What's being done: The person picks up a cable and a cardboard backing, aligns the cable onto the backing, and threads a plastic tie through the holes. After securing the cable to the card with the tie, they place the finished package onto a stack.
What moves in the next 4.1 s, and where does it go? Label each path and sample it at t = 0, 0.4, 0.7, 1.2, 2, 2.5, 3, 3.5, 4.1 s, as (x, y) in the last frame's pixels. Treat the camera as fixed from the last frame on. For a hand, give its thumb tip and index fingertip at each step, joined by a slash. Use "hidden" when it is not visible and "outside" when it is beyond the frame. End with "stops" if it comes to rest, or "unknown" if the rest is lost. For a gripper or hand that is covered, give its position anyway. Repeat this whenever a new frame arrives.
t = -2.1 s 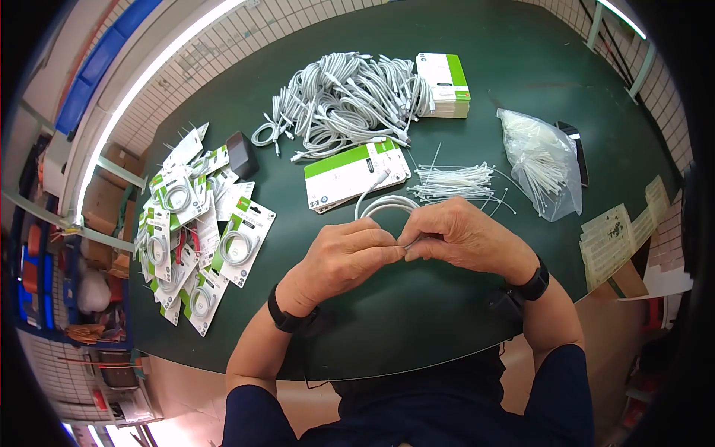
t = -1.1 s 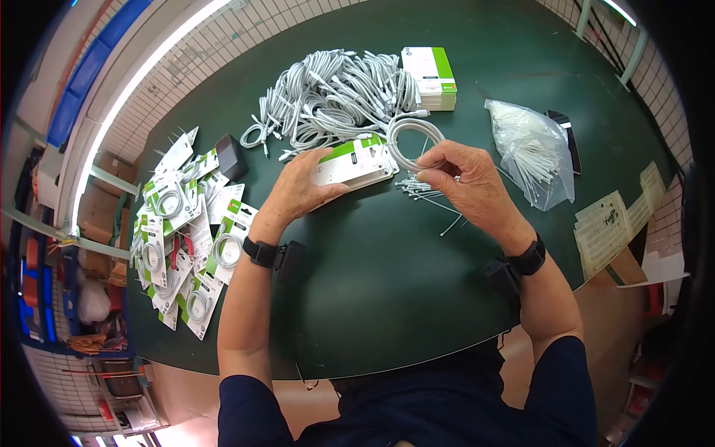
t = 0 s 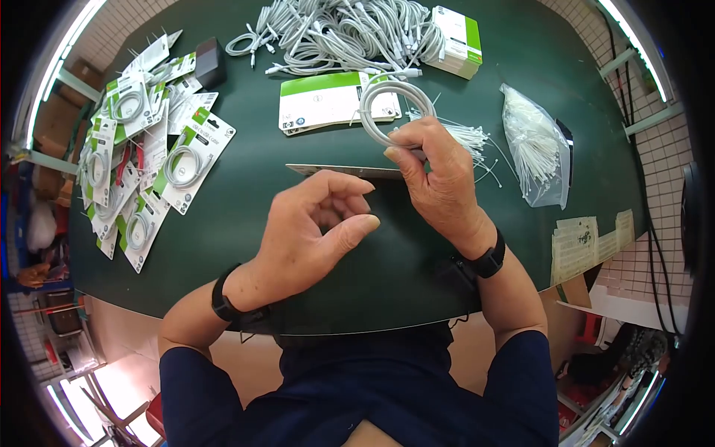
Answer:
coiled white USB cable: (397, 112) (364, 154) (370, 152) (364, 149) (356, 157) (358, 155) (315, 118) (302, 110) (386, 243)
green and white backing card: (355, 171) (350, 175) (366, 159) (363, 159) (347, 166) (352, 155) (326, 125) (318, 118) (396, 215)
white plastic zip tie: hidden hidden hidden hidden hidden hidden hidden (399, 153) (447, 119)
left hand: (367, 215)/(366, 187) (345, 189)/(360, 185) (369, 196)/(379, 184) (368, 175)/(374, 161) (350, 159)/(351, 153) (347, 160)/(348, 151) (307, 121)/(307, 115) (295, 114)/(294, 109) (374, 235)/(388, 204)
right hand: (390, 150)/(398, 138) (378, 196)/(381, 183) (382, 193)/(386, 179) (377, 191)/(377, 174) (362, 203)/(356, 179) (359, 200)/(358, 179) (437, 159)/(442, 147) (413, 162)/(420, 154) (436, 134)/(436, 128)

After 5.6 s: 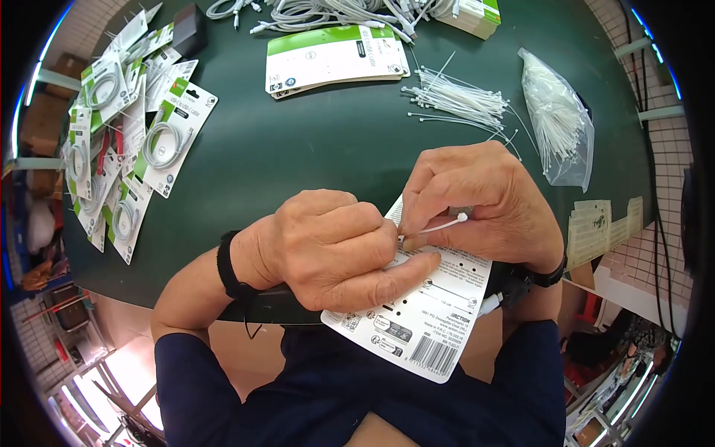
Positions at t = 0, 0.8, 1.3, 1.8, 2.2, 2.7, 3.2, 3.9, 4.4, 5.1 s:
coiled white USB cable: (489, 304) (361, 63) (403, 69) (378, 64) (394, 70) (405, 76) (406, 70) (409, 67) (414, 73) (422, 86)
green and white backing card: (419, 296) (373, 62) (407, 62) (380, 57) (387, 63) (400, 78) (403, 66) (404, 62) (410, 68) (418, 80)
white plastic zip tie: (436, 228) (362, 144) (371, 155) (380, 166) (416, 176) (430, 145) (413, 182) (409, 192) (442, 171) (436, 97)
left hand: (388, 267)/(426, 255) (352, 66)/(342, 52) (388, 72)/(380, 56) (367, 65)/(358, 49) (378, 80)/(378, 64) (391, 89)/(391, 75) (387, 79)/(381, 63) (387, 76)/(380, 54) (388, 83)/(386, 65) (403, 102)/(407, 86)
right hand: (416, 244)/(420, 230) (459, 128)/(477, 112) (413, 141)/(402, 128) (391, 162)/(382, 159) (402, 127)/(403, 119) (409, 133)/(419, 123) (408, 146)/(414, 139) (395, 160)/(406, 154) (411, 144)/(432, 138) (438, 124)/(432, 105)

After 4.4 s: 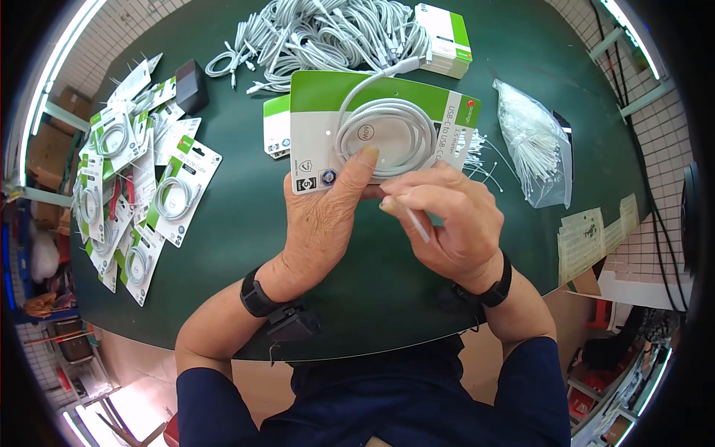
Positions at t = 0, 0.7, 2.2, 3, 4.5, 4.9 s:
coiled white USB cable: (387, 136) (395, 146) (393, 145) (386, 140) (420, 174) (394, 223)
green and white backing card: (383, 132) (392, 140) (382, 137) (386, 136) (417, 171) (402, 204)
white plastic zip tie: (413, 220) (406, 156) (395, 206) (386, 192) hidden (413, 182)
left hand: (365, 150)/(364, 130) (380, 163)/(383, 146) (377, 165)/(381, 149) (377, 161)/(380, 149) (404, 188)/(404, 167) (391, 217)/(388, 191)
right hand: (387, 199)/(401, 195) (411, 177)/(401, 166) (405, 189)/(401, 187) (398, 183)/(393, 168) (433, 194)/(422, 164) (417, 149)/(419, 160)

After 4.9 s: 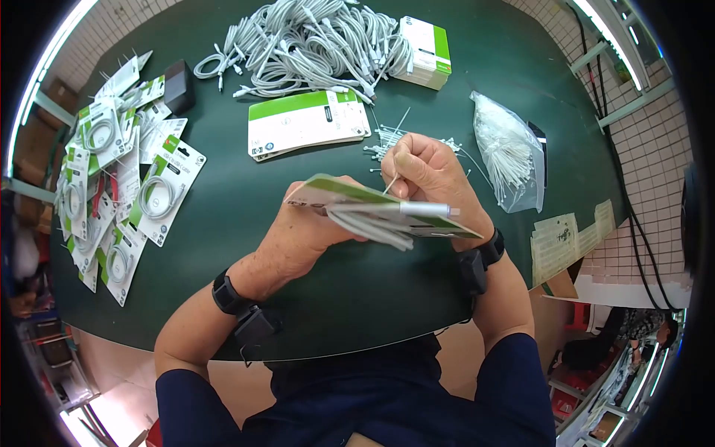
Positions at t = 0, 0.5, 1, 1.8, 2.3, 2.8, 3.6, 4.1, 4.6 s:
coiled white USB cable: (372, 223) (362, 218) (348, 172) (358, 194) (356, 187) (356, 187) (336, 185) (314, 162) (354, 204)
green and white backing card: (380, 206) (361, 192) (366, 168) (366, 191) (362, 182) (361, 177) (356, 175) (333, 155) (373, 195)
white plastic zip tie: (390, 186) (396, 185) hidden hidden (353, 159) (351, 158) hidden hidden hidden
white plastic zip tie: hidden hidden hidden hidden hidden hidden hidden (407, 183) (415, 133)
left hand: (369, 218)/(366, 193) (364, 216)/(357, 193) (318, 167)/(288, 125) (331, 190)/(354, 157) (338, 191)/(344, 172) (331, 185)/(338, 173) (310, 177)/(314, 168) (290, 151)/(287, 141) (325, 189)/(329, 178)
right hand: (394, 155)/(396, 165) (404, 166)/(413, 174) (406, 159)/(404, 139) (381, 179)/(380, 164) (382, 176)/(388, 165) (380, 182)/(389, 173) (423, 174)/(425, 163) (420, 192)/(427, 186) (427, 151)/(434, 150)

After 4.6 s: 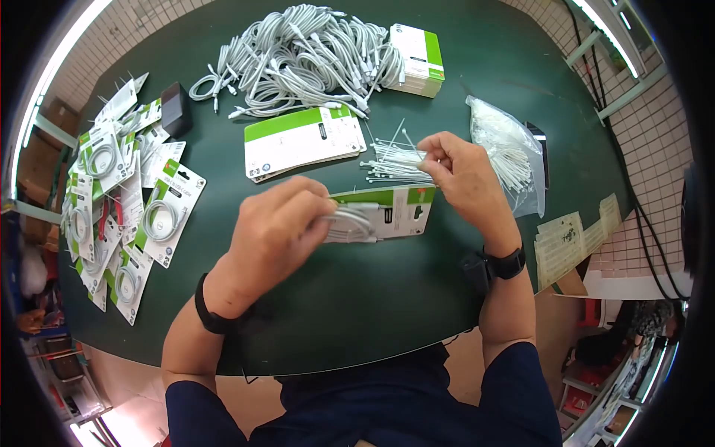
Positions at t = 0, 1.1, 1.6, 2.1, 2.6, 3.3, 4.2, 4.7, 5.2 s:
coiled white USB cable: (349, 225) (381, 253) (381, 255) (381, 255) (381, 257) (380, 252) stops
green and white backing card: (366, 215) (389, 245) (387, 247) (389, 246) (388, 248) (388, 245) (388, 241) stops
white plastic zip tie: (409, 146) (385, 207) (383, 207) (376, 212) (383, 206) (380, 199) (372, 223) (373, 250) (375, 247)
left hand: (319, 211)/(322, 200) (359, 252)/(361, 246) (357, 255)/(360, 246) (357, 255)/(359, 247) (357, 255)/(359, 249) (354, 252)/(358, 244) (355, 249)/(360, 242) stops
right hand: (421, 164)/(429, 162) (379, 177)/(382, 187) (375, 180)/(382, 192) (370, 188)/(378, 199) (385, 165)/(386, 179) (383, 172)/(385, 181) (369, 200)/(374, 204) (377, 213)/(379, 217) (373, 220)/(372, 220)

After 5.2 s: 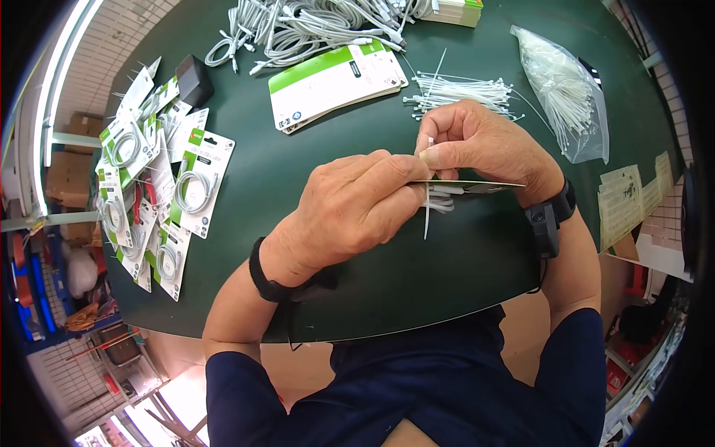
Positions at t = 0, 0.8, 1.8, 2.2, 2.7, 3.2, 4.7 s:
coiled white USB cable: (440, 200) (389, 176) (400, 178) (406, 179) (407, 183) (410, 186) (406, 189)
green and white backing card: (447, 184) (395, 177) (402, 180) (409, 181) (411, 184) (413, 188) (410, 191)
white plastic zip tie: (428, 194) (374, 116) (391, 128) (399, 125) (401, 124) (403, 130) (421, 137)
left hand: (404, 192)/(410, 189) (373, 162)/(374, 147) (382, 164)/(384, 149) (381, 164)/(387, 153) (387, 165)/(391, 152) (390, 168)/(396, 157) (393, 168)/(395, 157)
right hand: (423, 161)/(422, 162) (407, 157)/(401, 145) (400, 144)/(400, 131) (402, 137)/(406, 131) (399, 117)/(409, 114) (400, 112)/(409, 111) (408, 142)/(409, 135)

